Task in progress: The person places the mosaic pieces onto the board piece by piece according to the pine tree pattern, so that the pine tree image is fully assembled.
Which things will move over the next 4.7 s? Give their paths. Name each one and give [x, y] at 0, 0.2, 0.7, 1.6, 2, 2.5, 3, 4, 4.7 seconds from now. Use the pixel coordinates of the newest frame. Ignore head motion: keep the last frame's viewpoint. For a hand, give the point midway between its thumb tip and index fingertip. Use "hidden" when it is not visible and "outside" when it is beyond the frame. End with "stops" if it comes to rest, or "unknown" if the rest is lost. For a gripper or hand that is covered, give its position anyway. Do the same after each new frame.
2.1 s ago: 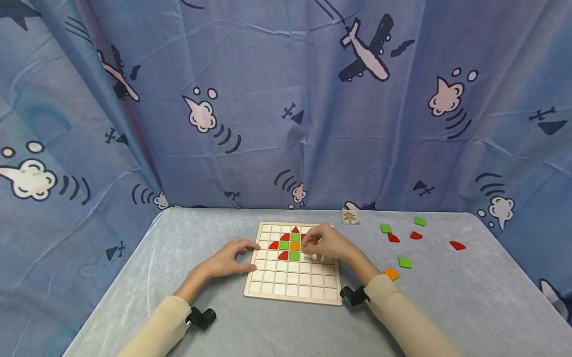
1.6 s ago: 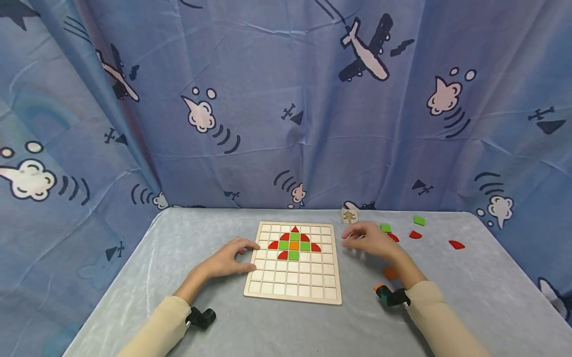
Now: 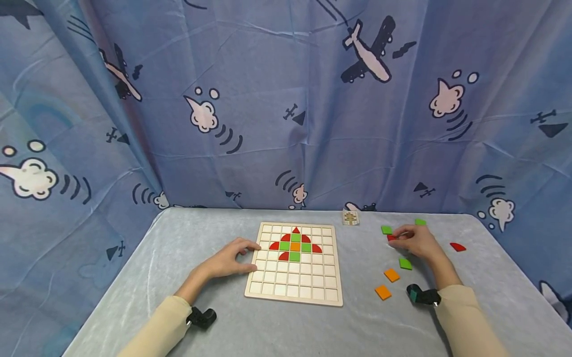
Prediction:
red quarter-circle mosaic piece: [391, 238] [392, 239] [391, 239] [366, 246] [355, 253] [338, 258] [319, 258] [306, 257] [305, 256]
right hand: [401, 240] [400, 241] [399, 239] [375, 245] [365, 250] [346, 256] [327, 255] [314, 255] [314, 255]

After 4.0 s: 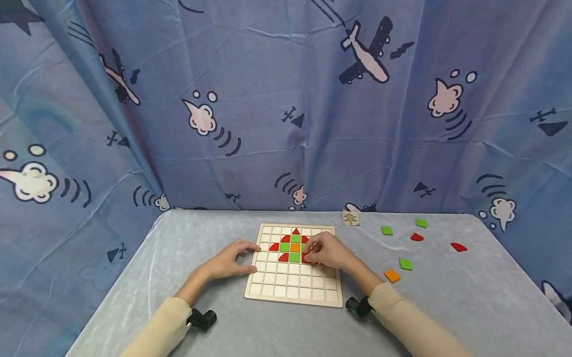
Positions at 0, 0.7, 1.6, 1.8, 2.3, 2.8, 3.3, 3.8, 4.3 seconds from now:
right hand: [314, 256] [313, 256] [333, 255] [343, 255] [365, 251] [382, 249] [398, 250] [401, 261] [399, 274]

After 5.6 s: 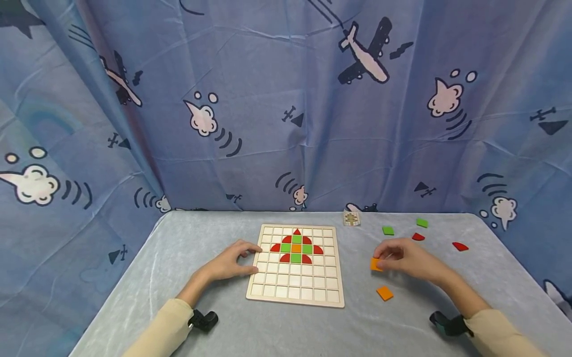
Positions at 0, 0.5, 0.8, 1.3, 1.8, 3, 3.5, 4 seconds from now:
orange square mosaic piece: [377, 265] [356, 260] [341, 264] [313, 266] [298, 267] stops
right hand: [384, 262] [364, 257] [350, 261] [322, 263] [307, 264] [305, 266] [308, 265] [329, 263]

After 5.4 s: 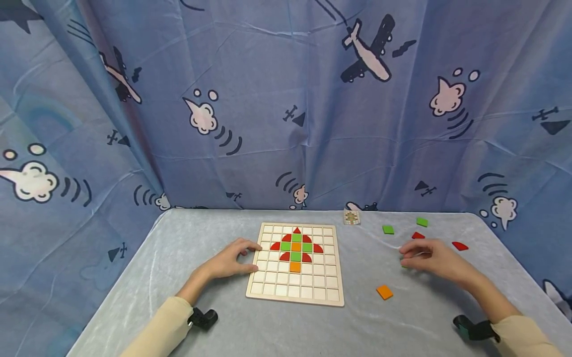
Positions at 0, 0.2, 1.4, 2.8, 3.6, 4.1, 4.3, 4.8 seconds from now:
green square mosaic piece: [407, 264] [407, 264] [403, 260] [350, 251] [307, 260] [291, 265] [288, 265] [285, 265]
right hand: [410, 257] [414, 257] [409, 257] [360, 248] [317, 257] [301, 262] [297, 263] [295, 261]

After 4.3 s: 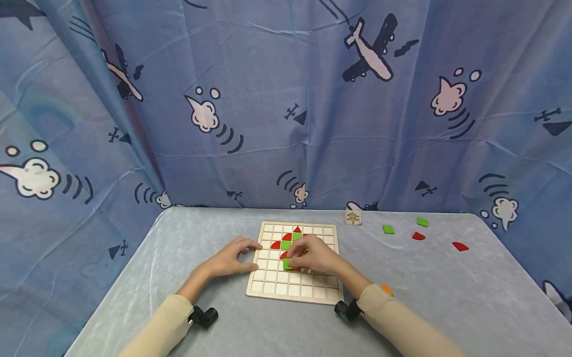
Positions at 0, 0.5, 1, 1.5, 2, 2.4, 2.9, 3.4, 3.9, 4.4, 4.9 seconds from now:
right hand: [298, 262] [295, 260] [294, 262] [294, 262] [307, 258] [340, 249] [383, 239] [394, 225] [391, 224] [393, 231] [391, 232]

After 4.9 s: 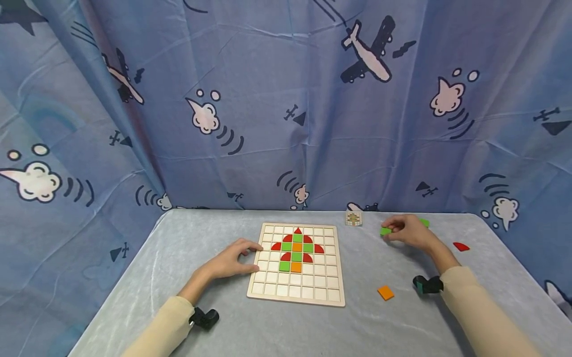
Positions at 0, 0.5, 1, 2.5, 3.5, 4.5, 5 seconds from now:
green square mosaic piece: [386, 231] [381, 234] [370, 240] [325, 260] [309, 266] stops
right hand: [392, 233] [388, 235] [376, 241] [333, 260] [318, 268] [331, 264] [358, 262]

